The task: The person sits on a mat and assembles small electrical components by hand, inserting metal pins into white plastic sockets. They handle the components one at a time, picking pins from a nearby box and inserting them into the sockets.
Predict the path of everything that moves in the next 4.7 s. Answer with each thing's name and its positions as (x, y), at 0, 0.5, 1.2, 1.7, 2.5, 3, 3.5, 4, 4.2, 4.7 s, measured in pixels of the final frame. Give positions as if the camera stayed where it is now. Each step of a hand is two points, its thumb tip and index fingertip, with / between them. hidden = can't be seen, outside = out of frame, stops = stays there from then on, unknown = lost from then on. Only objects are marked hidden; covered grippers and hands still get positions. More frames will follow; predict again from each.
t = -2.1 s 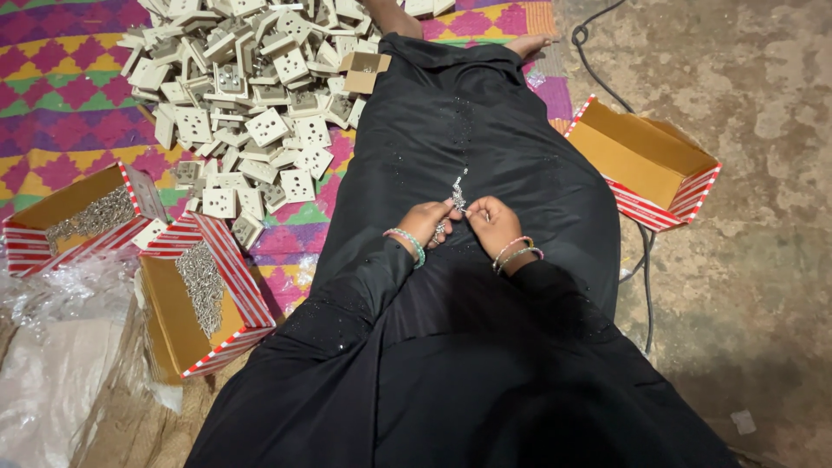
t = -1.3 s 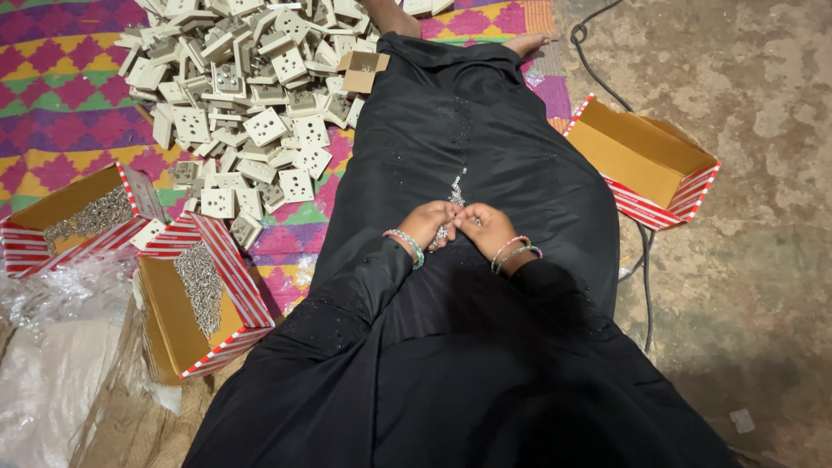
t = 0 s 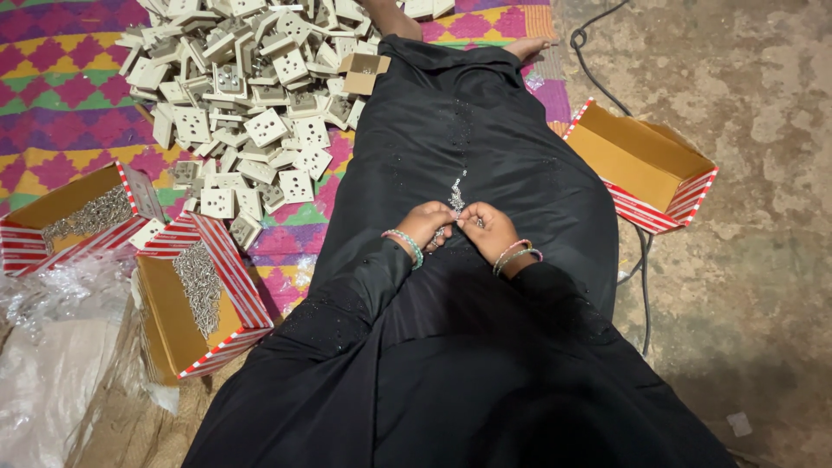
left hand: (452, 214)/(451, 221) (454, 214)/(452, 222) (455, 208)/(456, 225) (453, 207)/(455, 225) (451, 195)/(464, 216) (450, 199)/(461, 222) (454, 216)/(454, 221) stops

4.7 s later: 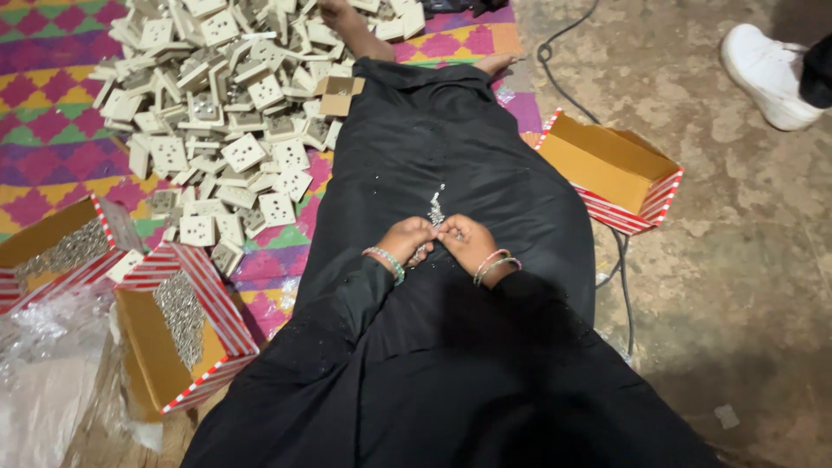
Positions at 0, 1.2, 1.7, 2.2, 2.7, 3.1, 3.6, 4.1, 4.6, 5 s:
right hand: (439, 234)/(440, 233) (444, 233)/(445, 233) (444, 232)/(446, 232) (465, 229)/(461, 224) (436, 250)/(434, 246) (442, 242)/(440, 242) (444, 238)/(445, 236) (444, 239)/(446, 238) (446, 239)/(447, 238) (452, 236)/(451, 236)

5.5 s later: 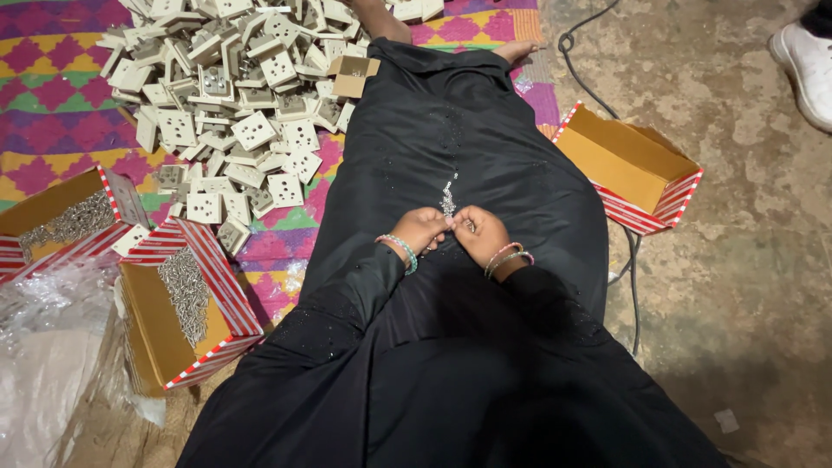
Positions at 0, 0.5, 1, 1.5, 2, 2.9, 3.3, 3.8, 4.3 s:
left hand: (449, 216)/(445, 230) (440, 201)/(452, 221) (450, 208)/(456, 237) (447, 222)/(446, 229) (446, 219)/(446, 228) (446, 218)/(444, 226) (446, 217)/(444, 228) (443, 211)/(446, 228) (443, 210)/(444, 229)
right hand: (456, 225)/(457, 225) (452, 226)/(448, 227) (442, 240)/(445, 241) (453, 225)/(452, 226) stops

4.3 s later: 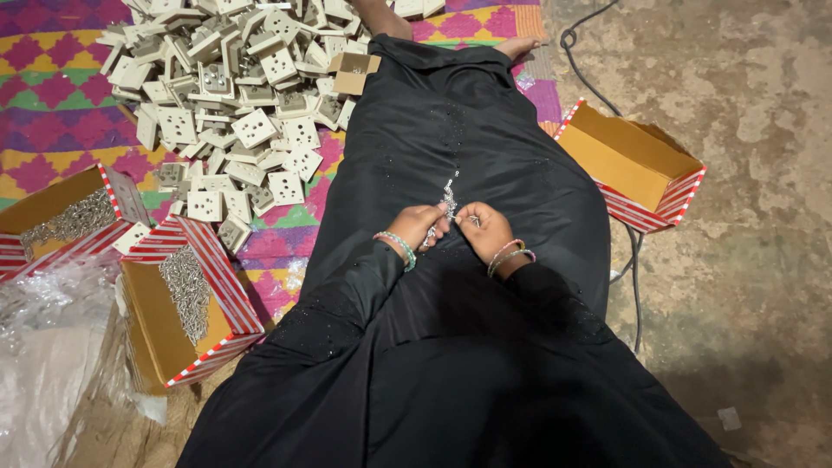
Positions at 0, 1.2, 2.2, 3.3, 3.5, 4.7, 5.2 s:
handful of small metal pins: (430, 234) (421, 219) (431, 181) (430, 209) (436, 216) stops
handful of tiny screws: (474, 220) (485, 214) (471, 191) hidden hidden hidden hidden
left hand: (444, 205)/(445, 224) (426, 186)/(431, 204) (423, 150)/(441, 162) (447, 188)/(451, 193) (456, 194)/(455, 202) stops
right hand: (460, 220)/(458, 219) (490, 191)/(481, 202) (445, 192)/(448, 185) (471, 193)/(466, 194) (462, 200)/(459, 199) stops

